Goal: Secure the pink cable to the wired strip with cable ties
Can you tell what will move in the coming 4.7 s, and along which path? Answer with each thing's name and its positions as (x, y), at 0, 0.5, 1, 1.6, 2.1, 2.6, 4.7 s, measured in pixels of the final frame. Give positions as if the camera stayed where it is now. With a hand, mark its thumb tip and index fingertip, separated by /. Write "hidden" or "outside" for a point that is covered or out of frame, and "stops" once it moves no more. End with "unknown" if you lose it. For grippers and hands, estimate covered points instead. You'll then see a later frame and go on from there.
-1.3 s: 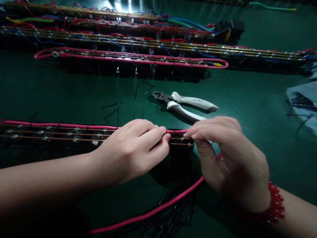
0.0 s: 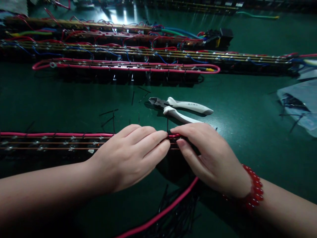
white-handled cutting pliers: (175, 108) (175, 108) (218, 74) (206, 135) (209, 145) (204, 145) hidden
black strip with copper wires: (89, 145) (85, 139) (87, 133) (84, 131) (88, 133) (90, 133) (91, 132)
long pink cable: (173, 136) (176, 142) (176, 139) (168, 136) (171, 147) (172, 149) (174, 146)
left hand: (159, 154)/(168, 143) (160, 162)/(162, 151) (158, 153)/(163, 146) (155, 150)/(161, 143) (158, 158)/(163, 154) (159, 161)/(163, 157) (157, 158)/(164, 152)
right hand: (181, 139)/(172, 133) (183, 126)/(187, 118) (234, 90)/(208, 104) (231, 164)/(213, 155) (245, 173)/(222, 157) (229, 153)/(225, 149) unknown

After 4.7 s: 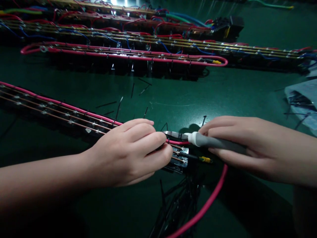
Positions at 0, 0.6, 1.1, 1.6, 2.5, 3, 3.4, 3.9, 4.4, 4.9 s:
white-handled cutting pliers: hidden (204, 140) (205, 141) (201, 135) (191, 134) (185, 134) (182, 133) (179, 132) (181, 118) (174, 129)
black strip with copper wires: (87, 125) (87, 125) (87, 124) (86, 123) (92, 124) (92, 123) (92, 123) (93, 123) (94, 126) (99, 125)
long pink cable: (176, 142) (176, 143) (177, 143) (177, 136) (182, 145) (172, 141) (171, 140) (169, 139) (181, 153) (176, 147)
left hand: (158, 154)/(165, 149) (157, 154)/(165, 148) (158, 156)/(166, 150) (158, 148)/(168, 142) (163, 167)/(177, 161) (166, 171)/(177, 159) (166, 164)/(177, 159) (167, 161)/(177, 156) (163, 166)/(178, 162) (167, 171)/(182, 162)

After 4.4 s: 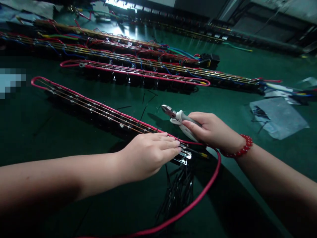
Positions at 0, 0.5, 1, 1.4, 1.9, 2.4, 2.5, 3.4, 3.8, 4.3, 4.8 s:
white-handled cutting pliers: (181, 120) (176, 127) (168, 123) (168, 123) (163, 122) (163, 116) (167, 114) (232, 105) (229, 101) (209, 106) (213, 108)
long pink cable: (182, 141) (179, 138) (178, 137) (177, 136) (177, 136) (177, 136) (176, 137) (185, 141) (185, 141) (184, 137) (183, 133)
left hand: (170, 150)/(180, 149) (174, 152)/(183, 149) (175, 153)/(182, 147) (175, 153)/(181, 148) (175, 153)/(181, 148) (175, 152)/(183, 147) (175, 152)/(183, 148) (170, 148)/(169, 132) (170, 147)/(169, 132) (168, 144)/(169, 128) (157, 207)/(149, 192)
right hand: (181, 124)/(186, 131) (177, 132)/(185, 137) (169, 129)/(182, 134) (169, 130)/(183, 136) (165, 128)/(182, 134) (163, 122)/(171, 129) (167, 115)/(172, 124) (230, 120)/(220, 127) (219, 114)/(222, 119) (207, 114)/(211, 113) (199, 130)/(197, 132)

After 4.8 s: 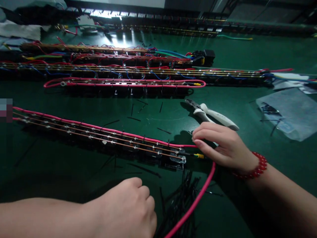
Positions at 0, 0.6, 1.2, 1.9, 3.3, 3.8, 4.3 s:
black strip with copper wires: (104, 139) (104, 139) (105, 133) (109, 133) (116, 132) (117, 131) (112, 134)
long pink cable: (176, 146) (176, 139) (176, 129) (178, 130) (177, 129) (178, 129) (174, 129)
left hand: outside/(141, 223) (154, 216)/(147, 212) (126, 134)/(143, 127) (116, 146)/(135, 133) unknown
right hand: (194, 141)/(192, 144) (197, 133)/(195, 140) (191, 151)/(185, 129) (185, 140)/(188, 131) (183, 147)/(183, 130) (184, 148)/(184, 131) (180, 146)/(182, 130)

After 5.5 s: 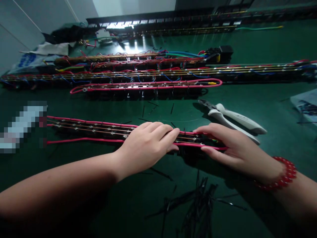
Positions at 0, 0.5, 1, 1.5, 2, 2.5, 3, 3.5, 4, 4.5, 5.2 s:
black cable tie: hidden hidden hidden hidden hidden (184, 168) (183, 166) (181, 162) (188, 165) (186, 151) (194, 152)
left hand: (176, 145)/(178, 131) (169, 142)/(179, 131) (172, 143)/(178, 133) (171, 143)/(178, 134) (174, 156)/(186, 152) (176, 177)/(182, 177) (178, 176)/(175, 178) (179, 161)/(178, 162) (185, 172)/(188, 172) (172, 157)/(173, 151) (171, 149)/(176, 146)
right hand: (199, 146)/(192, 134) (204, 146)/(193, 132) (202, 147)/(193, 134) (203, 148)/(193, 133) (201, 148)/(193, 133) (202, 148)/(192, 133) (201, 148)/(192, 133) (201, 150)/(192, 134) (192, 163)/(188, 164) (197, 151)/(195, 152) (209, 159)/(206, 161)

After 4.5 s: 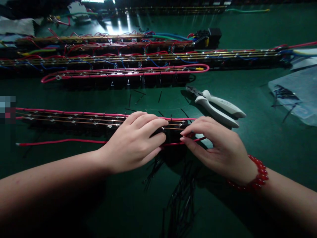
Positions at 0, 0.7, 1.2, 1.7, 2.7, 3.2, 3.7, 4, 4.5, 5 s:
black cable tie: (173, 137) (179, 137) (186, 133) (187, 122) (189, 121) (195, 108) (190, 104) (188, 107) (190, 110) (197, 112)
left hand: (160, 144)/(161, 138) (159, 137)/(164, 133) (156, 133)/(164, 132) (156, 132)/(162, 131) (160, 132)/(160, 121) stops
right hand: (183, 136)/(181, 137) (193, 143)/(190, 145) (195, 136)/(194, 139) (197, 119)/(199, 121) (193, 121)/(194, 123) (202, 108)/(206, 107) (201, 106)/(205, 104) (195, 108)/(202, 108) (198, 112)/(196, 113) (203, 118)/(193, 106)

